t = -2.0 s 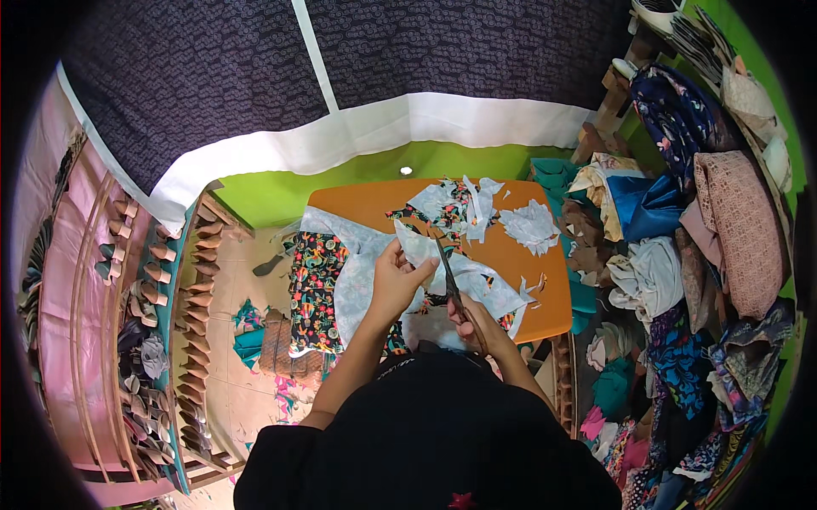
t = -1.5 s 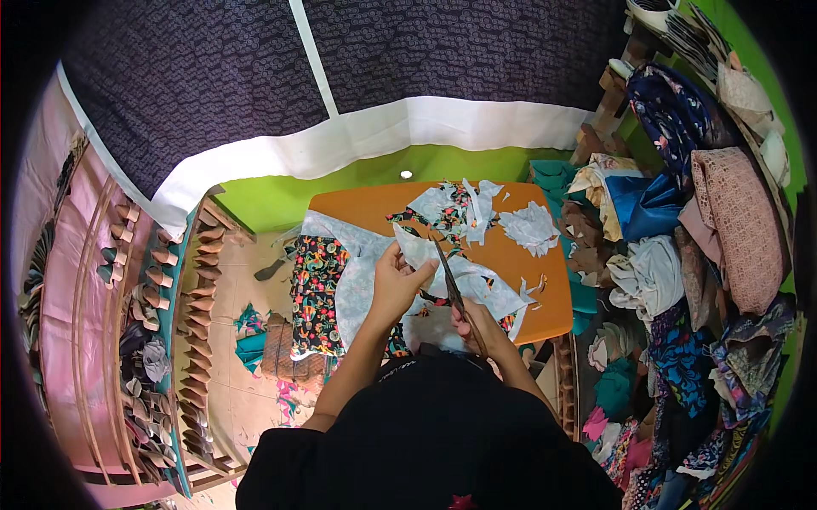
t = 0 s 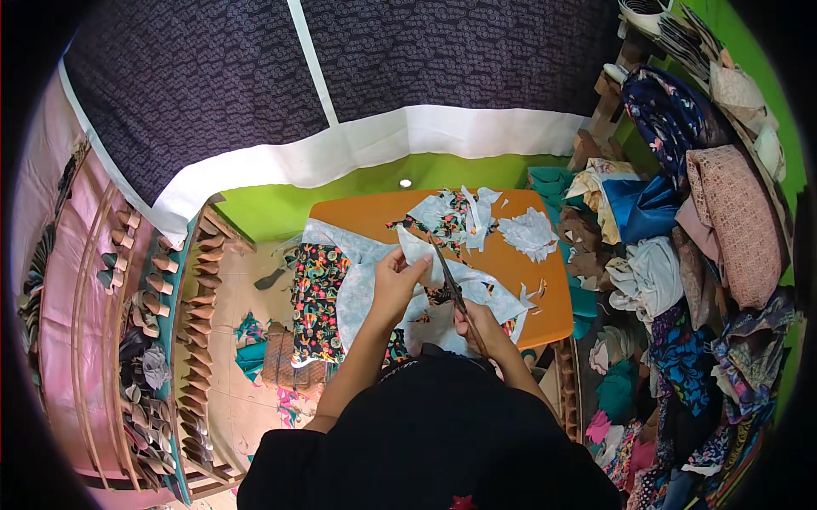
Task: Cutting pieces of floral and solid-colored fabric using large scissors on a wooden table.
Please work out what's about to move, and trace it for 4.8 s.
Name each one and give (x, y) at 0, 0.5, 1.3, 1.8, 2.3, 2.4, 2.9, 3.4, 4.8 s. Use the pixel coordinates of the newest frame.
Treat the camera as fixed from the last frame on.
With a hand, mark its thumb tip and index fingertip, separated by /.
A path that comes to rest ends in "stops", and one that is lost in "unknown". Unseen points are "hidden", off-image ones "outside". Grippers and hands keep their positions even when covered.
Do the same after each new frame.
small pale fabric cutout: (417, 252) (417, 252) (420, 252) (421, 250) (422, 250) (423, 250) (424, 254) (425, 265) (410, 271)
left hand: (430, 260)/(425, 247) (432, 261)/(425, 246) (435, 263)/(428, 244) (434, 261)/(428, 243) (434, 265)/(428, 246) (433, 264)/(428, 245) (433, 268)/(429, 247) (435, 278)/(431, 256) (414, 279)/(391, 251)
right hand: (456, 316)/(463, 321) (456, 317)/(459, 318) (454, 315)/(458, 317) (451, 316)/(459, 314) (454, 317)/(459, 313) (458, 316)/(460, 313) (456, 311)/(455, 318) (460, 328)/(456, 322) (468, 327)/(455, 323)

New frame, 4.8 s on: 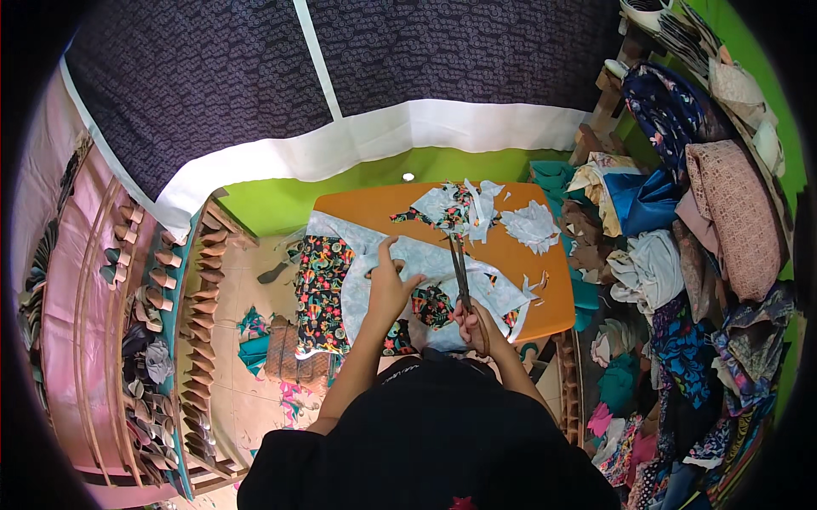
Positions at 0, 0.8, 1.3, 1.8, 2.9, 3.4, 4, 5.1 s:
large metal scissors: (462, 284) (494, 265) (494, 264) (468, 286) (459, 292) stops
small pale fabric cutout: (415, 261) (444, 280) (444, 273) (428, 256) stops
left hand: (419, 269)/(396, 241) (440, 281)/(424, 259) (442, 278)/(434, 259) (436, 263)/(432, 258) (444, 272)/(420, 262) (445, 273)/(427, 258) (445, 268)/(428, 256) (445, 271)/(421, 261)
right hand: (472, 316)/(458, 313) (457, 289)/(475, 283) (457, 289)/(476, 282) (475, 317)/(460, 306) (469, 324)/(449, 305) (472, 324)/(449, 311) stops

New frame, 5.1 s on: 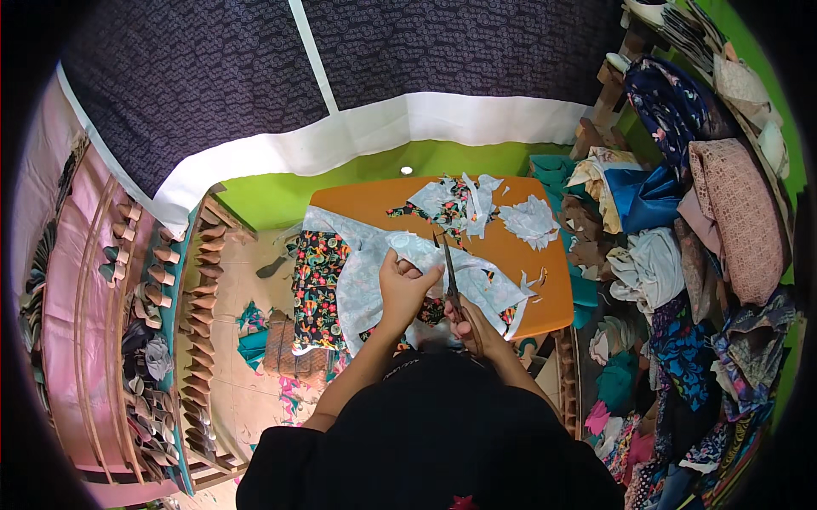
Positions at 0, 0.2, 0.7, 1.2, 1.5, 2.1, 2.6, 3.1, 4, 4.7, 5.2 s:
large metal scissors: (453, 291) (455, 290) (455, 292) (453, 290) (455, 290) (455, 288) (454, 287) (453, 286) (491, 264) (551, 261) (566, 195)
small pale fabric cutout: (417, 251) (418, 251) (418, 251) (417, 252) (419, 252) (421, 254) (420, 253) (420, 253) (456, 275) (499, 269) (520, 198)
left hand: (439, 268)/(415, 258) (441, 264)/(419, 255) (440, 267)/(423, 253) (440, 265)/(417, 260) (439, 265)/(417, 261) (440, 266)/(416, 260) (440, 267)/(420, 254) (439, 265)/(420, 253) (447, 269)/(447, 265) (475, 263)/(473, 261) (493, 203)/(491, 201)
right hand: (466, 327)/(447, 311) (462, 320)/(448, 311) (455, 312)/(451, 314) (456, 317)/(448, 309) (454, 311)/(452, 316) (469, 320)/(446, 308) (454, 311)/(449, 311) (455, 308)/(455, 314) (457, 291)/(479, 281) (522, 272)/(535, 271) (545, 200)/(555, 200)

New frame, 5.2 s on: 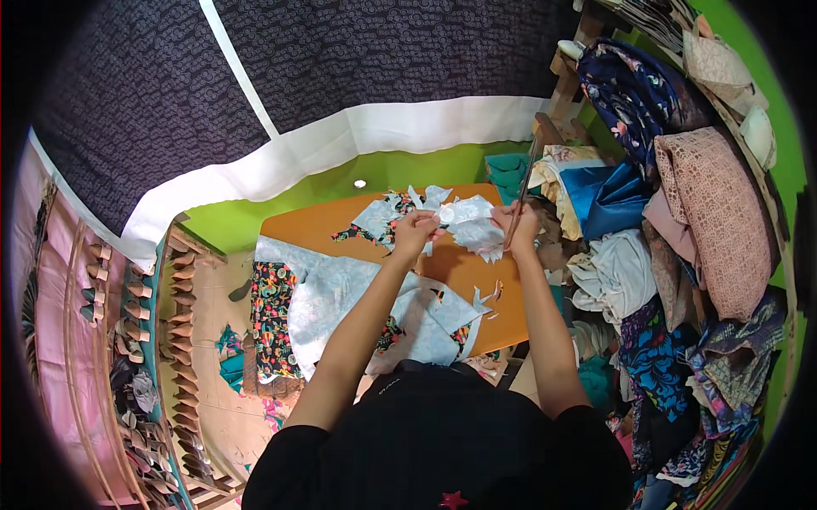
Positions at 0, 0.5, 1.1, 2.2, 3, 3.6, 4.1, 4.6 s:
large metal scissors: (520, 204) (511, 212) (502, 255) (415, 278) (418, 282) (424, 289) (422, 297) (402, 322)
large floral fabric with pale reverse side: (334, 300) (334, 300) (334, 300) (333, 301) (319, 289) (328, 296) (324, 297) (321, 299)
small pale fabric cutout: (467, 212) (471, 228) hidden hidden hidden hidden hidden hidden
left hand: (438, 220)/(437, 217) (431, 238)/(430, 233) (363, 316)/(361, 313) (360, 313)/(390, 326) (336, 300)/(345, 297) (372, 298)/(365, 290) (349, 286)/(350, 284) (350, 290)/(327, 278)
right hand: (496, 212)/(508, 210) (493, 227)/(501, 224) (492, 257)/(495, 265) (392, 305)/(404, 286) (386, 305)/(405, 294) (389, 311)/(411, 306) (422, 309)/(413, 327) (408, 340)/(405, 346)

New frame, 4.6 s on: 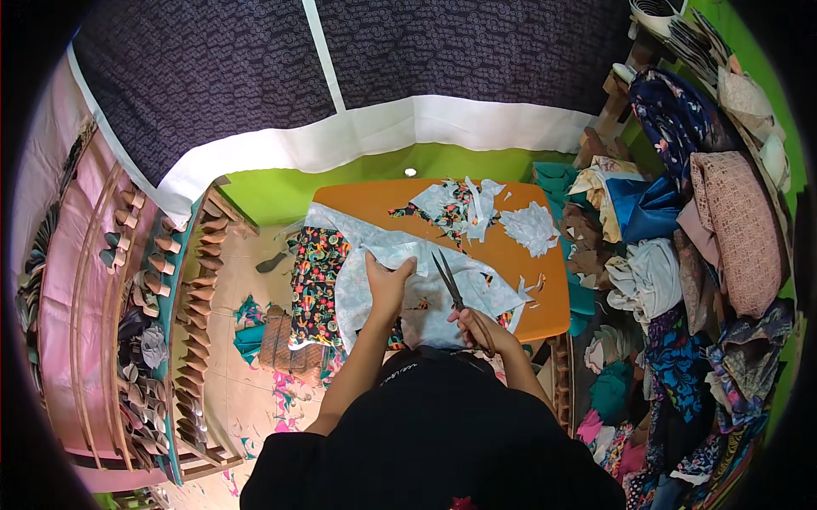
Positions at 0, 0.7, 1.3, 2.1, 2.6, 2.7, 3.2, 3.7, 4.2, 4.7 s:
large metal scissors: (456, 296) (442, 286) (440, 287) (444, 283) (441, 283) (441, 282) (441, 283) (449, 287) stops
right hand: (463, 311)/(452, 322) (452, 303)/(436, 314) (448, 300)/(436, 317) (448, 311)/(433, 311) (453, 313)/(445, 315) (448, 311)/(446, 315) (449, 310)/(440, 314) (468, 313)/(439, 310) (463, 309)/(460, 323) (452, 316)/(463, 323)

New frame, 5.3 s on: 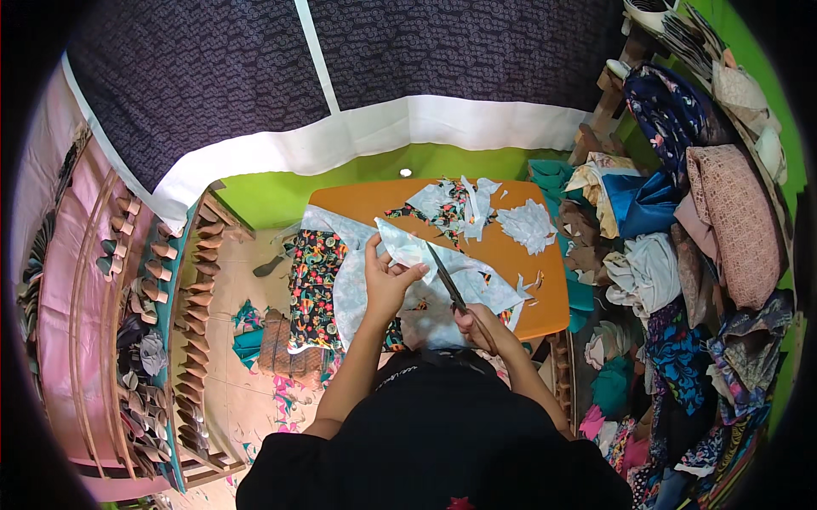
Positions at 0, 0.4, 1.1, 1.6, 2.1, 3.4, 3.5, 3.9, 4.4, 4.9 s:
left hand: (425, 266)/(390, 233) (426, 268)/(395, 233) (428, 266)/(395, 231) (429, 268)/(397, 230) (429, 270)/(397, 230) (418, 259)/(411, 245) stops

